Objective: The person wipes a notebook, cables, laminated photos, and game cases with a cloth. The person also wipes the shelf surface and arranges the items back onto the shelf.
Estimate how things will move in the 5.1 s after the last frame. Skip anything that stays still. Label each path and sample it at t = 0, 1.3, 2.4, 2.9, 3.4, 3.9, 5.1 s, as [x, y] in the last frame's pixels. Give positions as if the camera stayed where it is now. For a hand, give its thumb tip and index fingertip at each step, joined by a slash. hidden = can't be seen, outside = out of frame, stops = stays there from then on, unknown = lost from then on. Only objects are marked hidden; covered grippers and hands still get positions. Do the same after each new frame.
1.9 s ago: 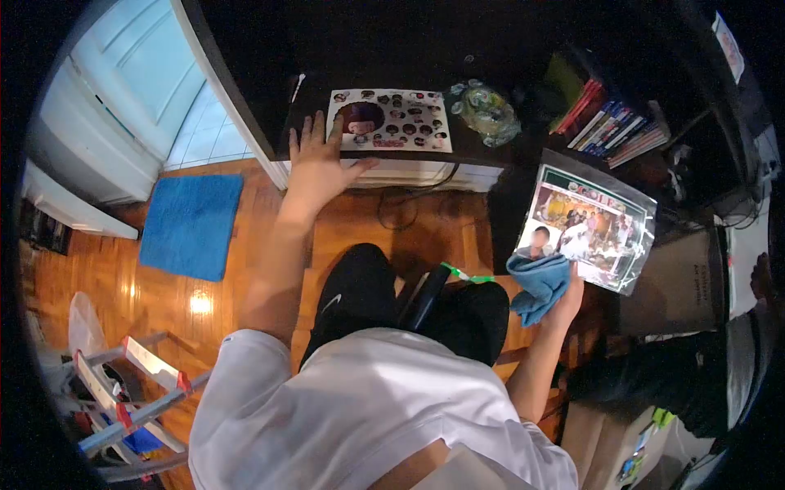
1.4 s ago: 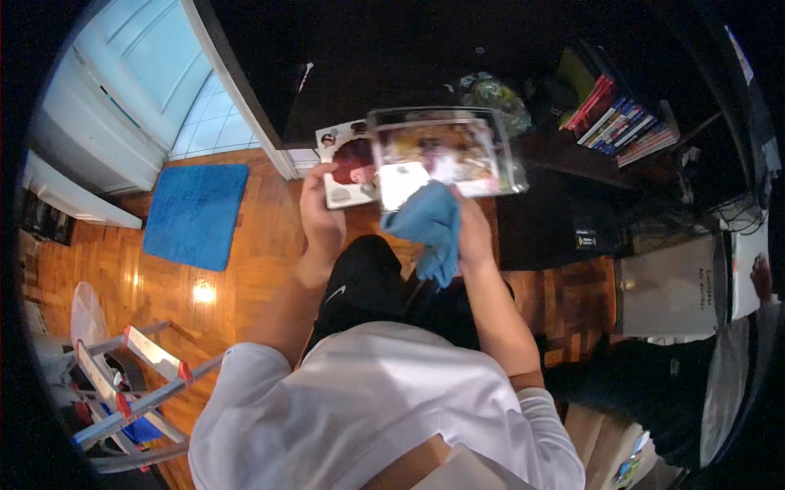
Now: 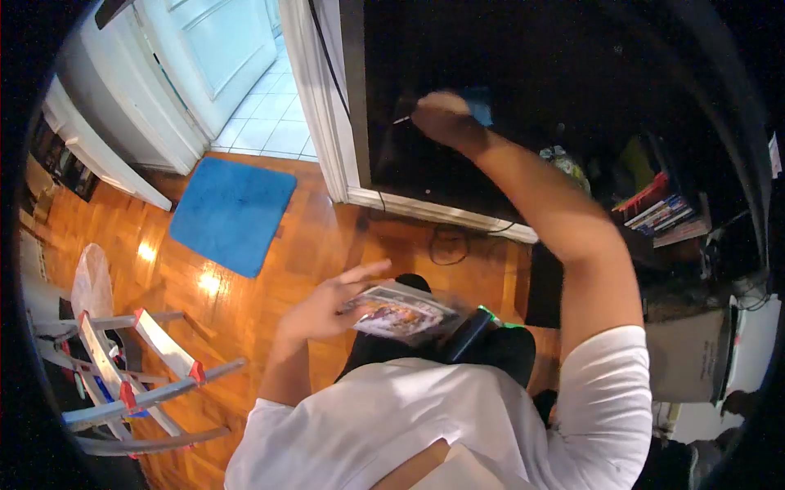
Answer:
laminated photos in plastic sleeve: [402, 312] [370, 272] [367, 267] [335, 264] [326, 265] [315, 274] [309, 262]
white photo collage sheet with faces: hidden [454, 292] hidden hidden [407, 256] [386, 260] [369, 234]
blue cleaning cloth: [472, 107] [484, 139] [472, 121] [388, 101] [396, 176] [437, 122] [426, 165]
left hand: [373, 308]/[387, 288] [327, 268]/[330, 241] [324, 274]/[324, 262] [287, 275]/[281, 249] [283, 274]/[280, 254] [279, 283]/[274, 261] [273, 276]/[259, 246]
right hand: [422, 120]/[425, 121] [463, 159]/[484, 132] [447, 134]/[445, 122] [382, 137]/[384, 119] [399, 178]/[396, 162] [441, 136]/[433, 118] [424, 187]/[413, 173]

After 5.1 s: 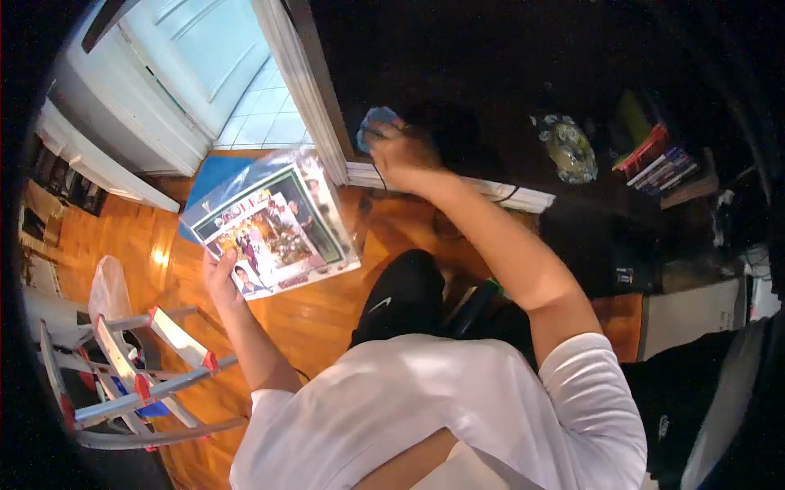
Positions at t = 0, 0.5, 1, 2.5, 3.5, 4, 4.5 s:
laminated photos in plastic sleeve: [267, 235] [269, 231] [275, 226] [277, 222] [266, 227] [267, 225] [262, 231]
white photo collage sheet with faces: [321, 202] [325, 211] [336, 208] [340, 192] [324, 213] [322, 202] [314, 212]
blue cleaning cloth: [375, 125] [423, 94] [440, 148] [493, 156] stops
right hand: [378, 148]/[366, 136] [410, 111]/[404, 95] [454, 176]/[436, 157] unknown

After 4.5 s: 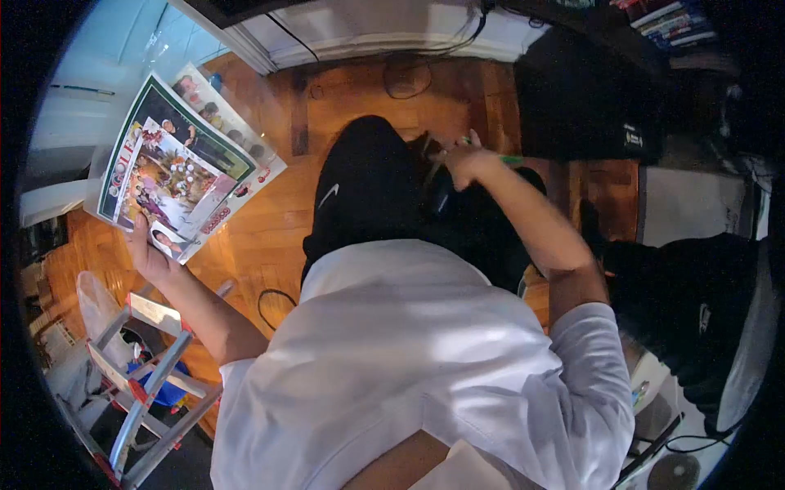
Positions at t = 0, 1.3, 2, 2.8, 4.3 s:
white photo collage sheet with faces: [223, 122] [226, 101] [233, 98] [227, 101] [232, 111]
dark blue notebook: [438, 186] [470, 126] [468, 130] [483, 138] [483, 138]
greenish glass ornament dish: [590, 4] [590, 4] [590, 4] [590, 4] outside
right hand: [456, 175]/[438, 160] [521, 153]/[521, 123] [456, 133]/[469, 130] unknown

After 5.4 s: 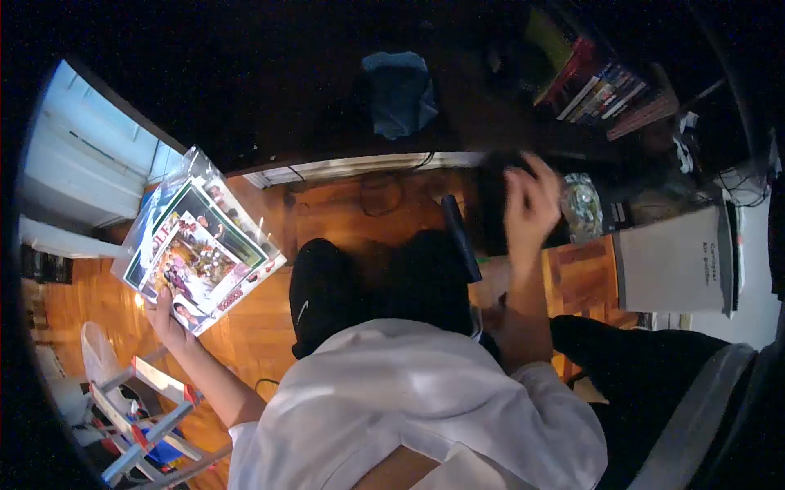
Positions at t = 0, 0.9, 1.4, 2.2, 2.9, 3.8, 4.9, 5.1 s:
laminated photos in plastic sleeve: [194, 255] [196, 245] [192, 255] [183, 274] [321, 92] [308, 76] [299, 71] [299, 71]
white photo collage sheet with faces: [238, 220] [241, 214] [237, 210] [218, 208] [363, 130] [320, 98] [375, 63] [375, 63]
blue cleaning cloth: [400, 93] [400, 93] [400, 93] [400, 93] [400, 93] [400, 93] [448, 86] [484, 141]
dark blue notebook: [461, 238] [458, 230] [467, 241] [302, 107] hidden [298, 116] stops
left hand: [165, 289]/[151, 266] [164, 286]/[151, 266] [166, 293]/[156, 275] [159, 317]/[144, 297] [248, 95]/[229, 73] [264, 66]/[251, 57] [429, 112]/[424, 48] [513, 85]/[482, 39]
right hand: [509, 177]/[514, 173] [449, 248]/[472, 235] [498, 259]/[506, 239] [315, 134]/[303, 98] [409, 98]/[414, 70] [358, 74]/[353, 54] [451, 118]/[435, 90] [492, 142]/[487, 121]

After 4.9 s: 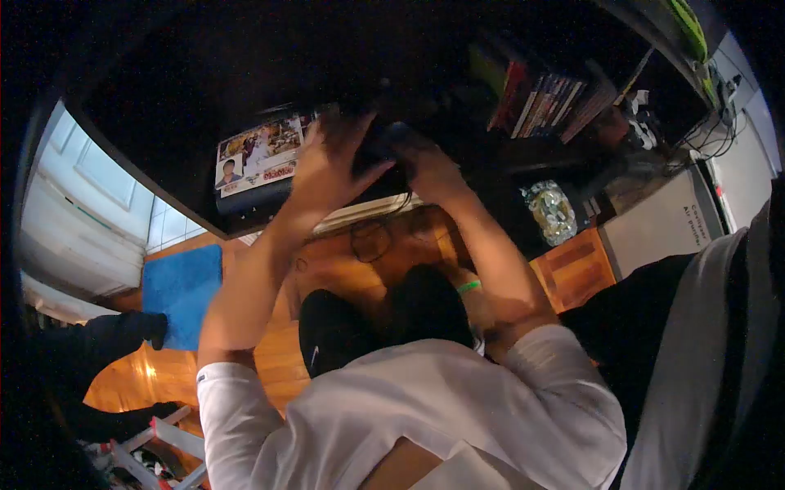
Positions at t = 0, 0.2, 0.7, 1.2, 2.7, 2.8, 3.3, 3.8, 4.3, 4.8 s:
blue cleaning cloth: [399, 137] [439, 180] [547, 166] [419, 114] [422, 175] [454, 137] [416, 113] [426, 126] [457, 132] [469, 139]
black cylindrical speaker: [456, 103] [456, 103] [473, 95] [424, 133] [371, 173] [330, 187] [281, 219] [416, 85] [422, 87] hidden
left hand: [386, 165]/[370, 109] [459, 120]/[425, 81] [484, 121]/[450, 71] [451, 151]/[416, 105] [374, 194]/[341, 147] [345, 209]/[296, 161] [286, 238]/[236, 195] [414, 111]/[409, 68] [403, 107]/[402, 66] [468, 110]/[473, 84]
right hand: [409, 163]/[390, 140] [450, 177]/[443, 158] [571, 160]/[569, 150] [428, 116]/[426, 106] [418, 139]/[415, 143] [454, 129]/[455, 123] [400, 130]/[402, 114] [433, 134]/[429, 112] [457, 150]/[461, 128] [464, 144]/[468, 124]

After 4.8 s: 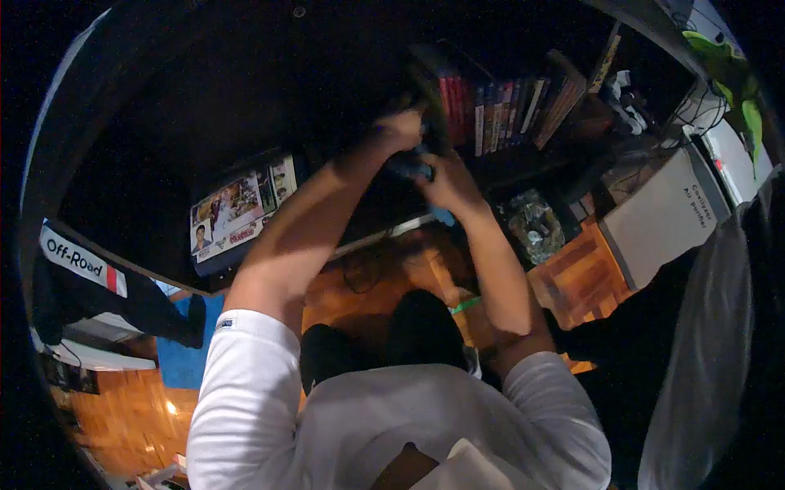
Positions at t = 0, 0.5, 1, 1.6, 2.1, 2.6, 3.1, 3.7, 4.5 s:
blue cleaning cloth: [420, 171] [424, 169] [439, 147] [431, 152] [432, 149] [431, 150] [405, 176] [443, 190] [564, 74]
small white and black box: [421, 127] [394, 141] [420, 148] [419, 145] [371, 151] [362, 150] [352, 143] stops
left hand: [424, 135]/[427, 105] [393, 146]/[413, 100] [414, 159]/[412, 102] [415, 156]/[435, 91] [371, 145]/[403, 94] [354, 151]/[369, 114] [476, 106]/[460, 87] [481, 119]/[448, 63] [496, 130]/[444, 83]
right hand: [418, 176]/[420, 153] [425, 171]/[426, 155] [445, 127]/[442, 120] [430, 137]/[438, 125] [436, 128]/[444, 120] [435, 130]/[442, 121] [385, 138]/[390, 129] [446, 176]/[442, 170] [555, 23]/[552, 9]

